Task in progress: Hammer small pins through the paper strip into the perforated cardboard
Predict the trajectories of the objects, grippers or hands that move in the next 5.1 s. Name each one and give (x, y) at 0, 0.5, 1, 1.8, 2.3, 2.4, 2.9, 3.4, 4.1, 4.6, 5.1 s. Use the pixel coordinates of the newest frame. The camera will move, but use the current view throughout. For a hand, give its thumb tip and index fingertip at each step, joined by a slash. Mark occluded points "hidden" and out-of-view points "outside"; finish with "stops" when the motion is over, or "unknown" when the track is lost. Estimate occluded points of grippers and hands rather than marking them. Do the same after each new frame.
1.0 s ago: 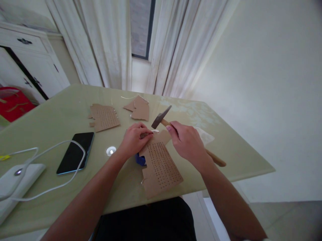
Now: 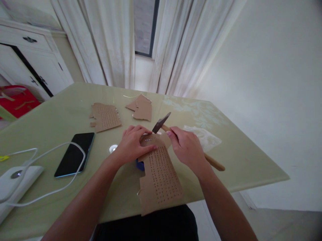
hammer with wooden handle: (181, 139) (177, 137) (177, 139) (177, 139) (176, 139) (176, 139) (176, 139) (186, 128) (191, 142) (185, 141) (182, 132)
long perforated cardboard piece: (159, 174) (155, 177) (155, 177) (155, 177) (155, 177) (155, 177) (155, 177) (155, 177) (155, 177) (157, 175) (151, 180)
small metal pin: hidden (127, 129) (127, 132) (154, 137) (154, 137) (154, 137) (154, 137) (155, 137) (155, 139) (154, 139) hidden
left hand: (156, 147)/(151, 135) (126, 127)/(125, 127) (126, 132)/(125, 135) (152, 135)/(152, 136) (153, 136)/(152, 136) (153, 136)/(152, 136) (153, 136)/(153, 136) (154, 136)/(154, 137) (154, 139)/(155, 140) (158, 144)/(155, 137) (155, 147)/(151, 136)
right hand: (168, 132)/(168, 136) (170, 130)/(168, 132) (168, 131)/(167, 134) (168, 130)/(167, 134) (167, 131)/(166, 134) (167, 131)/(166, 135) (167, 131)/(166, 135) (177, 123)/(176, 130) (172, 132)/(173, 137) (172, 134)/(172, 138) (173, 124)/(172, 127)

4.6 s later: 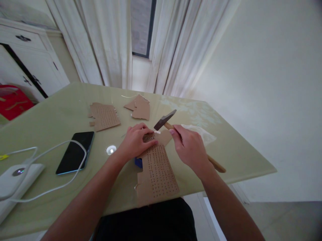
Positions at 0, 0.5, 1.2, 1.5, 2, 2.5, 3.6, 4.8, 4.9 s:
hammer with wooden handle: (182, 138) (179, 130) (175, 136) (174, 137) (174, 137) (174, 137) (185, 142) (181, 149) (183, 147)
long perforated cardboard piece: (156, 169) (150, 174) stops
small metal pin: (123, 135) (123, 135) (123, 136) (126, 120) (152, 135) (151, 137) (154, 139) hidden hidden
left hand: (157, 141)/(154, 135) (154, 144)/(150, 134) (122, 135)/(122, 137) (125, 123)/(125, 122) (150, 133)/(152, 134) (152, 137)/(150, 137) (153, 139)/(154, 140) (157, 146)/(154, 135) (157, 146)/(153, 135)
right hand: (170, 131)/(170, 135) (171, 122)/(169, 125) (168, 129)/(166, 131) (167, 129)/(166, 132) (166, 129)/(166, 132) (166, 130)/(165, 133) (173, 131)/(172, 137) (167, 138)/(167, 141) (168, 137)/(167, 140)

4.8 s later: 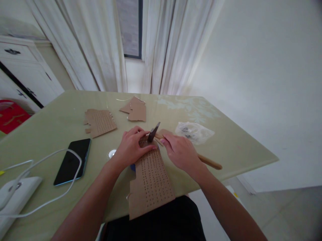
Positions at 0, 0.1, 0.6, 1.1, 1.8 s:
hammer with wooden handle: (179, 147) (181, 145) (181, 138) (183, 145) (181, 146)
left hand: (155, 146)/(151, 136) (155, 146)/(151, 135) (148, 136)/(145, 129) (146, 138)/(142, 141) (145, 133)/(140, 139)
right hand: (164, 137)/(164, 140) (165, 137)/(164, 140) (170, 130)/(169, 131) (170, 138)/(170, 136) (168, 140)/(169, 138)

